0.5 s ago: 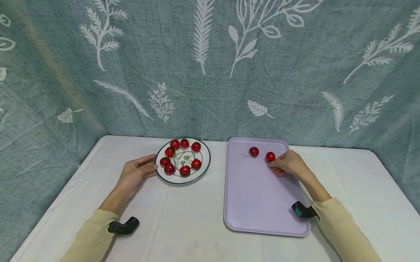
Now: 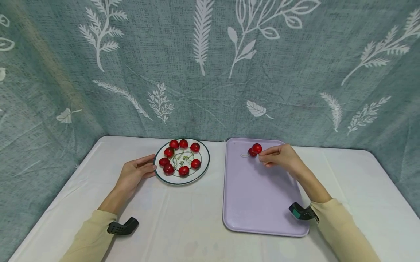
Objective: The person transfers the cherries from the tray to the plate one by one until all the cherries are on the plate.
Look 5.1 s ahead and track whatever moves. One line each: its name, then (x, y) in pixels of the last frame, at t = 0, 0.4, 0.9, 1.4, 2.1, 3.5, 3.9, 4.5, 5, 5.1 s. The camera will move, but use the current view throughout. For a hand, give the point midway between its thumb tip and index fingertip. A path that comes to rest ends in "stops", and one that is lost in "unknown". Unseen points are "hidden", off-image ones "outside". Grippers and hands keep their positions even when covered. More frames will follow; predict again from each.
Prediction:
red cherry: (257, 148) (245, 148) (229, 145) (212, 154) (194, 157) (187, 163) stops
right hand: (250, 156) (240, 155) (226, 152) (215, 149) (196, 151) (202, 153) (218, 154) (239, 157) stops

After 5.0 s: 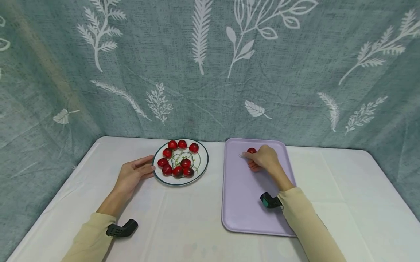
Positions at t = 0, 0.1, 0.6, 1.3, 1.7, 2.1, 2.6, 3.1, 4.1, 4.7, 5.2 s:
red cherry: (251, 151) (250, 151) (247, 151) (236, 143) (230, 138) (219, 140) (201, 144) (191, 151) (190, 155) stops
right hand: (237, 159) (237, 159) (241, 158) (234, 148) (229, 144) (219, 145) (201, 148) (192, 152) (192, 156) (210, 147) (223, 157)

